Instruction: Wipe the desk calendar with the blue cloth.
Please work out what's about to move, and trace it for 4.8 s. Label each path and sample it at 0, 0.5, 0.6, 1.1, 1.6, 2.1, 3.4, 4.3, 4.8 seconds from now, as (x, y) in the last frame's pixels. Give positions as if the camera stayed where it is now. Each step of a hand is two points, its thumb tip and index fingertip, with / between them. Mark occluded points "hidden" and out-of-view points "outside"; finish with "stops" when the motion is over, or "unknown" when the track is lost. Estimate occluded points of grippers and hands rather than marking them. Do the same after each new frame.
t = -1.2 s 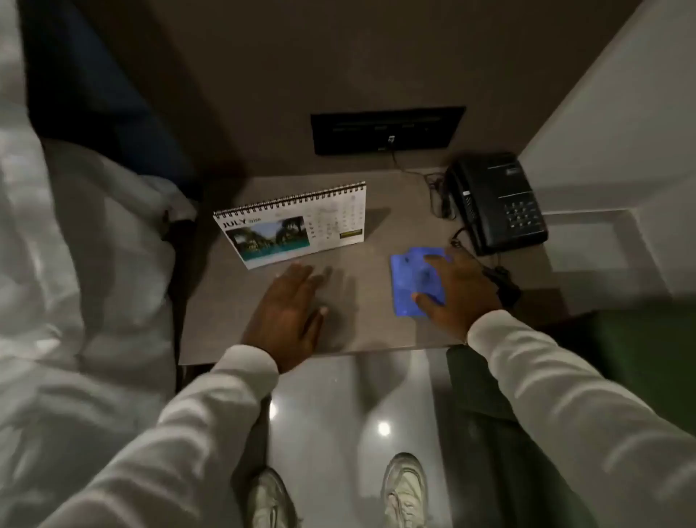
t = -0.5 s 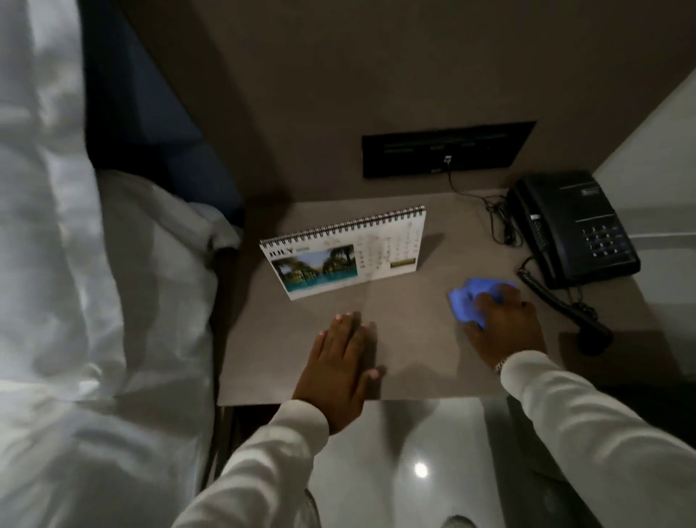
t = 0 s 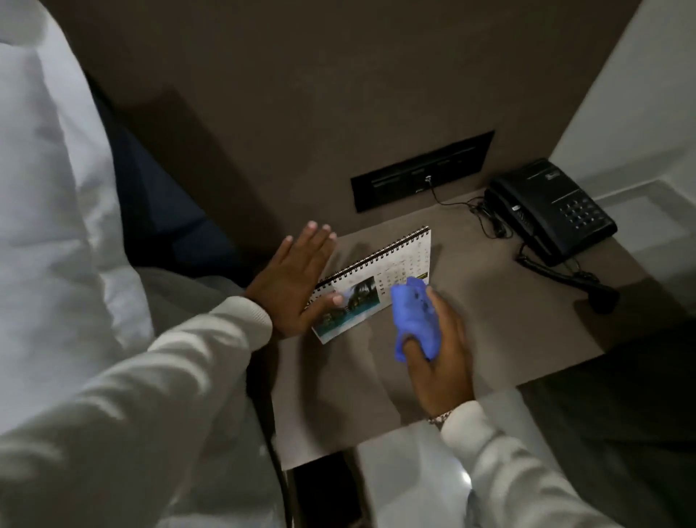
blue cloth: (415, 318) (375, 301) (373, 296) (379, 287) (394, 274) (392, 295) (387, 288) (396, 268) (401, 262)
left hand: (340, 293)/(331, 238) (347, 322)/(354, 247) (344, 324)/(354, 248) (343, 327)/(356, 248) (344, 324)/(359, 248) (344, 325)/(362, 251) (339, 329)/(363, 252) (342, 325)/(366, 253) (335, 328)/(367, 253)
right hand: (408, 333)/(423, 292) (362, 323)/(370, 284) (356, 317)/(364, 279) (368, 289)/(385, 263) (378, 275)/(400, 253) (381, 296)/(400, 273) (375, 287)/(411, 269) (393, 268)/(422, 250) (399, 261)/(428, 241)

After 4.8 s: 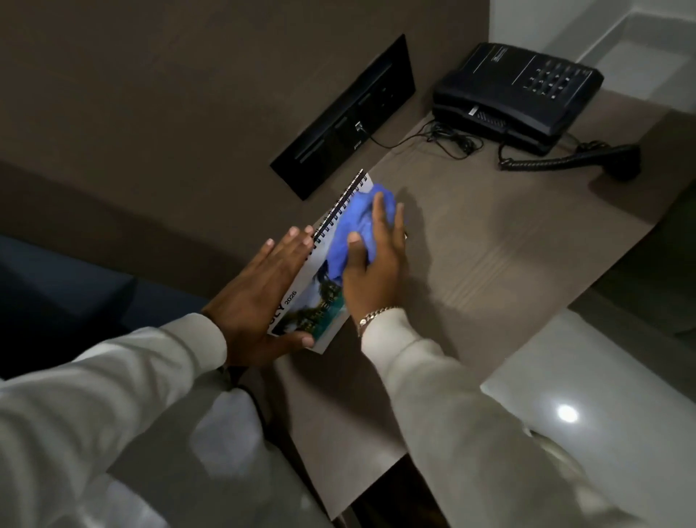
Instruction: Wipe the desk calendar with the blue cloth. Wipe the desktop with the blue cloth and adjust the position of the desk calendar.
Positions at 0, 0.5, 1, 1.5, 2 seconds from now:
blue cloth: (358, 230) (310, 350) (476, 220) (498, 233) (498, 233)
spiral-bound desk calendar: (336, 262) (339, 258) (330, 260) (327, 265) (297, 237)
left hand: (316, 338)/(311, 237) (318, 337)/(309, 239) (316, 309)/(274, 236) (239, 346)/(256, 332) (182, 273)/(238, 284)
right hand: (355, 229)/(379, 192) (312, 357)/(319, 309) (482, 246)/(465, 192) (396, 195)/(383, 165) (362, 186)/(334, 160)

